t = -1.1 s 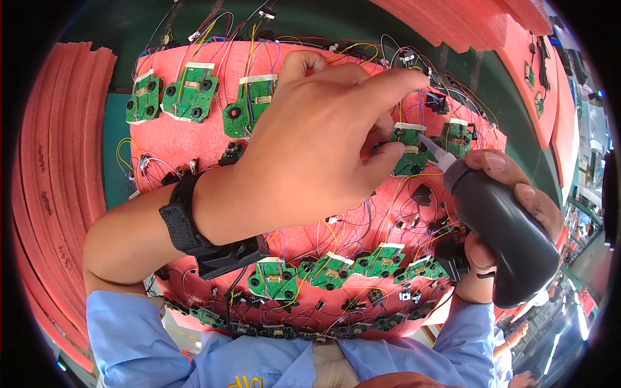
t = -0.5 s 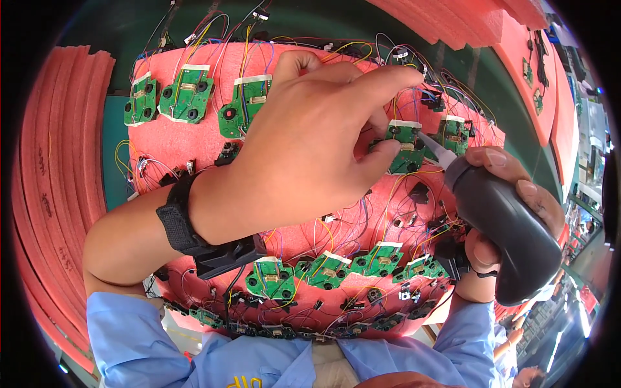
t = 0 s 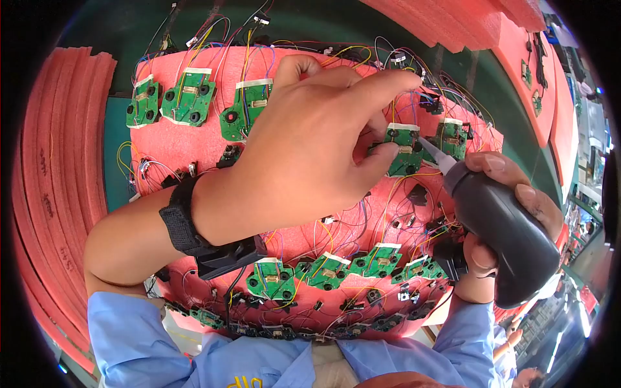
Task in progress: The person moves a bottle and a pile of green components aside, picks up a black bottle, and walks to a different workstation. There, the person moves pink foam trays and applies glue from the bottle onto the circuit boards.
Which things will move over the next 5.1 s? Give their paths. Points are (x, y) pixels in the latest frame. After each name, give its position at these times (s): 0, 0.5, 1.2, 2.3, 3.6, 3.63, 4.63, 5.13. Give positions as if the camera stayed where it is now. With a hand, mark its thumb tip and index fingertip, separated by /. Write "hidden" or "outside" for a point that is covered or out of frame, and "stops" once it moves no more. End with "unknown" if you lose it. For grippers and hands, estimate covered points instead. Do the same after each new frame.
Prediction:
black glue bottle with white nozzle: (501, 227) (518, 249) (464, 251) (473, 252) (476, 251) (476, 251) (570, 222) (529, 294)
left hand: (369, 145)/(417, 85) (362, 162)/(431, 85) (352, 161)/(429, 91) (357, 161)/(432, 89) (352, 161)/(424, 90) (352, 161)/(424, 90) (363, 169)/(414, 84) (355, 184)/(371, 148)
right hand: (473, 295)/(521, 189) (489, 320)/(550, 214) (430, 306)/(482, 218) (435, 302)/(491, 219) (435, 299)/(493, 217) (435, 298)/(493, 217) (564, 281)/(567, 194) (522, 317)/(561, 254)

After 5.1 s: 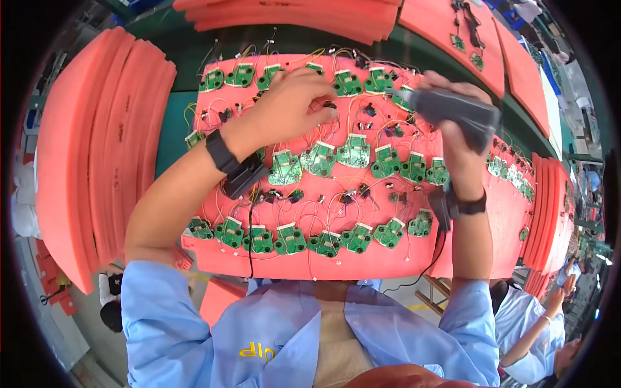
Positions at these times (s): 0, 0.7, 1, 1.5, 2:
black glue bottle with white nozzle: (454, 113) (411, 98) (405, 99) (406, 97) (477, 86)
left hand: (326, 114)/(330, 94) (336, 134)/(337, 100) unknown
right hand: (455, 121)/(459, 82) (408, 125)/(411, 78) (408, 132)/(403, 82) (408, 131)/(404, 81) (505, 89)/(465, 60)

